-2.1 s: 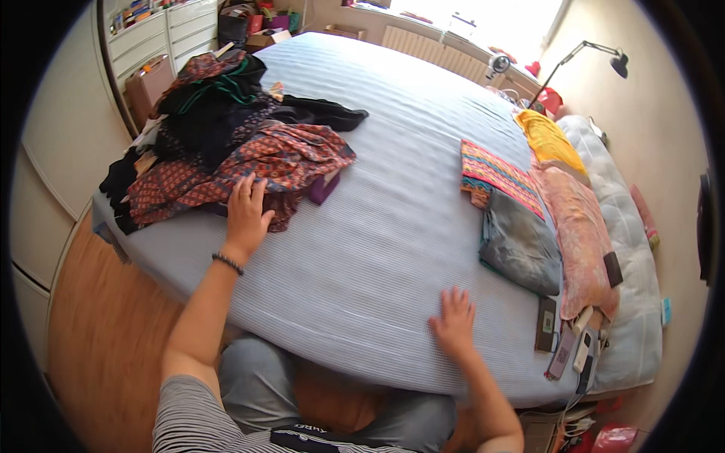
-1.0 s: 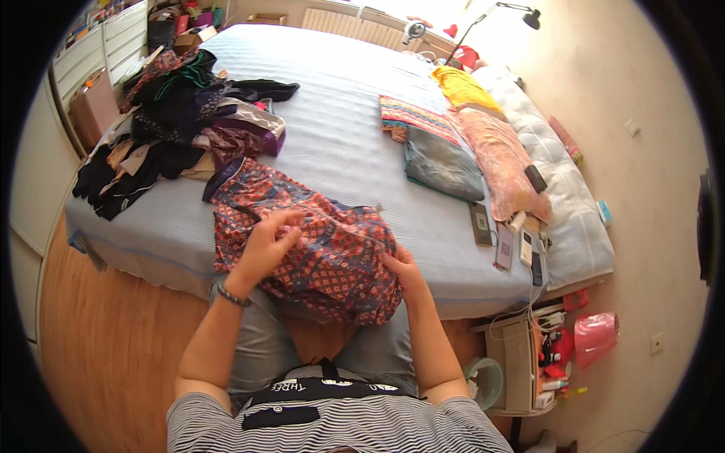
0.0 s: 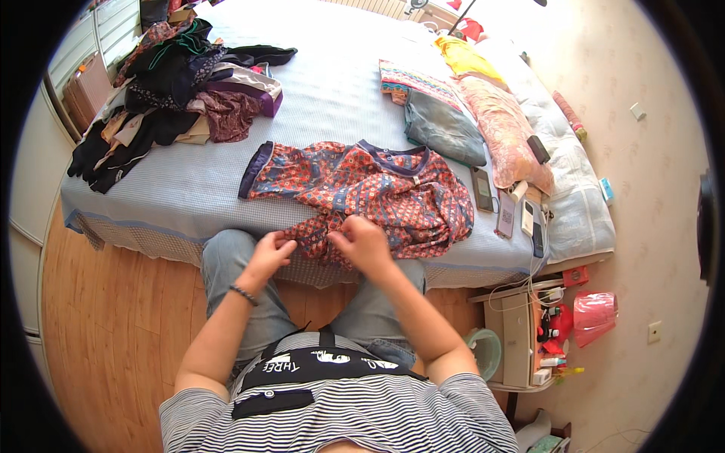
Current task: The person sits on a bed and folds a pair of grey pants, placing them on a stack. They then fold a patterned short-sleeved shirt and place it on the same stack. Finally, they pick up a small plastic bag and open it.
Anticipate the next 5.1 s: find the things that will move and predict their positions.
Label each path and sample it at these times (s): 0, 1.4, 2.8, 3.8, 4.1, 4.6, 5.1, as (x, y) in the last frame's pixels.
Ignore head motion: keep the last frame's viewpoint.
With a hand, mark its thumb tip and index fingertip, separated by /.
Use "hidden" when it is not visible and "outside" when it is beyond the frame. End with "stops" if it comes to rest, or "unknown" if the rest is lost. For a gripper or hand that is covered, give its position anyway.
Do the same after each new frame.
red and blue patterned short-sleeved shirt: (368, 202) (335, 211) (301, 236) (282, 227) (292, 224) (292, 240) (297, 229)
left hand: (294, 240)/(290, 235) (208, 175)/(226, 162) (271, 226)/(288, 212) (229, 202)/(249, 180) (235, 223)/(256, 205) (246, 226)/(267, 214) (255, 226)/(268, 219)
right hand: (335, 234)/(347, 229) (437, 189)/(436, 186) (328, 238)/(332, 228) (279, 284)/(299, 238) (283, 258)/(286, 265) (253, 332)/(277, 332) (264, 329)/(283, 294)

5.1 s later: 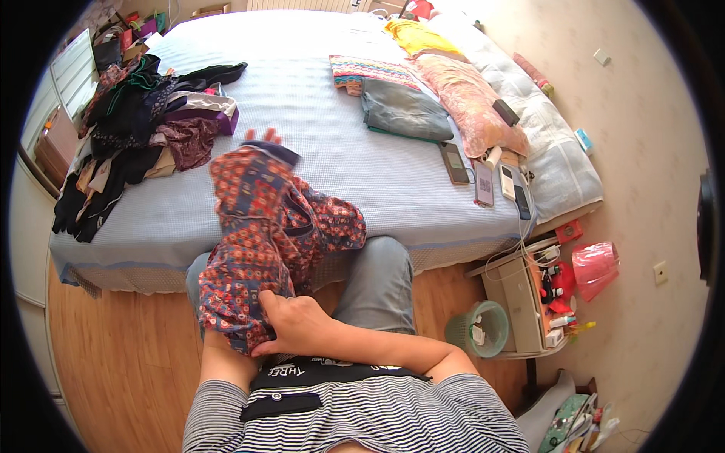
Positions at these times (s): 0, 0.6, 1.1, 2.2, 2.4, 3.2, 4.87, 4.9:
red and blue patterned short-sleeved shirt: (272, 238) (321, 207) (282, 188) (215, 202) (219, 221) (264, 217) (265, 248) (269, 247)
left hand: (233, 244)/(245, 234) (141, 225)/(151, 211) (179, 154)/(180, 140) (98, 216)/(106, 201) (111, 285)/(108, 281) (219, 214)/(214, 210) (253, 259)/(242, 230) (253, 257)/(242, 229)
right hand: (255, 341)/(266, 304) (417, 115)/(421, 119) (371, 62)/(382, 65) (281, 213)/(275, 174) (314, 202)/(315, 195) (370, 217)/(377, 203) (328, 162)/(330, 162) (330, 162)/(333, 161)

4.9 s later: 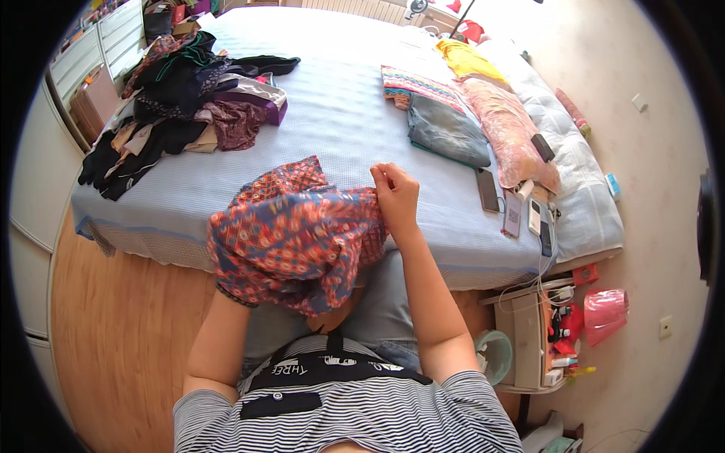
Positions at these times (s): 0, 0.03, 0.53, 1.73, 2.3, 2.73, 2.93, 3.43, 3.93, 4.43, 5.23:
left hand: (283, 248)/(278, 219) (284, 246)/(278, 217) (259, 205)/(277, 190) (244, 205)/(268, 190) (275, 234)/(297, 223) (262, 230)/(284, 219) (277, 235)/(299, 226) (288, 239)/(310, 230) unknown
right hand: (377, 169)/(378, 170) (379, 170)/(381, 170) (392, 184)/(390, 183) (468, 210)/(477, 201) (388, 261)/(374, 260) (363, 280)/(346, 254) (357, 273)/(356, 236) (352, 265)/(361, 243) (386, 244)/(383, 235) (337, 267)/(337, 251) (377, 234)/(380, 217)

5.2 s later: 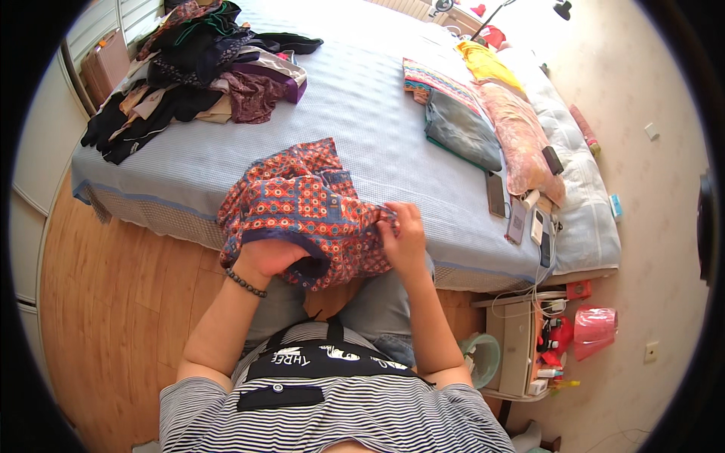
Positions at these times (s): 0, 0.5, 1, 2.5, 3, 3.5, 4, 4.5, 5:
red and blue patterned short-sleeved shirt: (306, 210) (310, 210) (314, 209) (410, 94) (442, 102) (418, 143) (396, 153) (393, 141) (416, 133)
left hand: (269, 198)/(308, 191) (306, 231)/(311, 212) (284, 214)/(280, 202) outside unknown
right hand: (385, 222)/(390, 206) (410, 204)/(409, 199) (410, 206)/(407, 205) (604, 42)/(595, 55) (646, 49)/(628, 45) (648, 95)/(638, 99) (604, 97)/(597, 84) (629, 98)/(624, 85) unknown

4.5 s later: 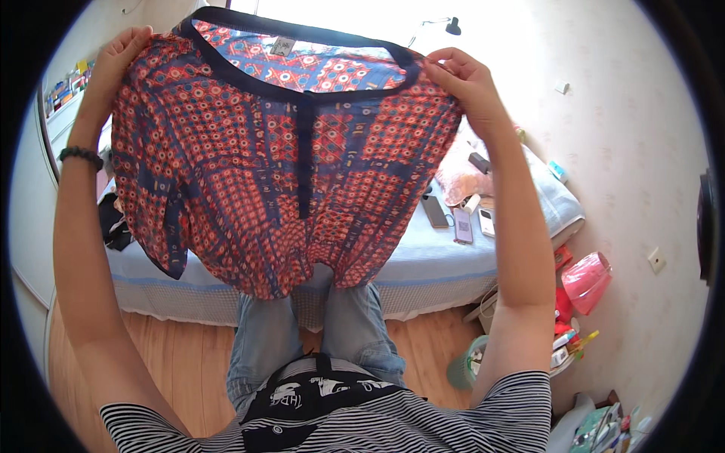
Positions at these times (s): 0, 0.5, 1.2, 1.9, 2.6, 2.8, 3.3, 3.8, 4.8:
red and blue patterned short-sleeved shirt: (289, 170) (311, 167) (302, 243) (311, 289) (308, 297) (304, 295) (336, 295) (368, 306) outside
left hand: (149, 35)/(155, 39) (154, 34)/(158, 30) (179, 96)/(180, 87) (214, 448)/(212, 433) (83, 369)/(83, 355) (69, 351)/(73, 337) (64, 389)/(60, 385) unknown
right hand: (427, 70)/(426, 64) (501, 21)/(500, 17) (394, 110)/(392, 107) (441, 365)/(445, 343) (513, 295)/(508, 292) (511, 296)/(508, 285) (531, 315)/(533, 300) (573, 273)/(571, 258) (653, 61)/(645, 51)

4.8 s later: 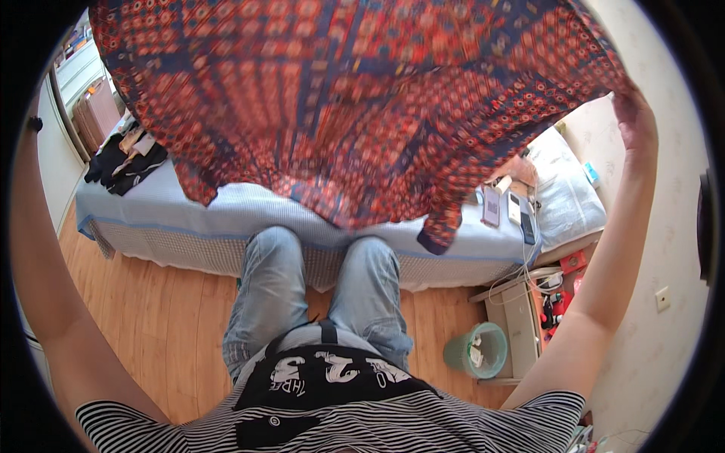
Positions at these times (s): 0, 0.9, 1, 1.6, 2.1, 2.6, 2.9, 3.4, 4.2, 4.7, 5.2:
red and blue patterned short-sleeved shirt: (346, 96) (346, 35) (331, 69) (317, 213) (321, 230) (313, 218) (309, 221) (309, 226) (338, 218) (336, 221) (331, 228)
left hand: (93, 40)/(103, 32) (106, 26)/(129, 9) (111, 99)/(132, 95) (192, 292)/(194, 288) (218, 343)/(213, 339) (220, 172)/(203, 177) (197, 180)/(197, 178) (195, 183)/(195, 177) (292, 140)/(288, 131) (294, 310)/(296, 292) (270, 326)/(274, 322)
right hand: (627, 84)/(621, 73) (582, 97)/(573, 87) (555, 142)/(546, 135) (466, 271)/(465, 265) (459, 302)/(456, 297) (227, 339)/(216, 326) (229, 331)/(219, 324) (228, 338)/(220, 331) (339, 322)/(334, 318) (333, 323)/(328, 308) (336, 326)/(327, 316)

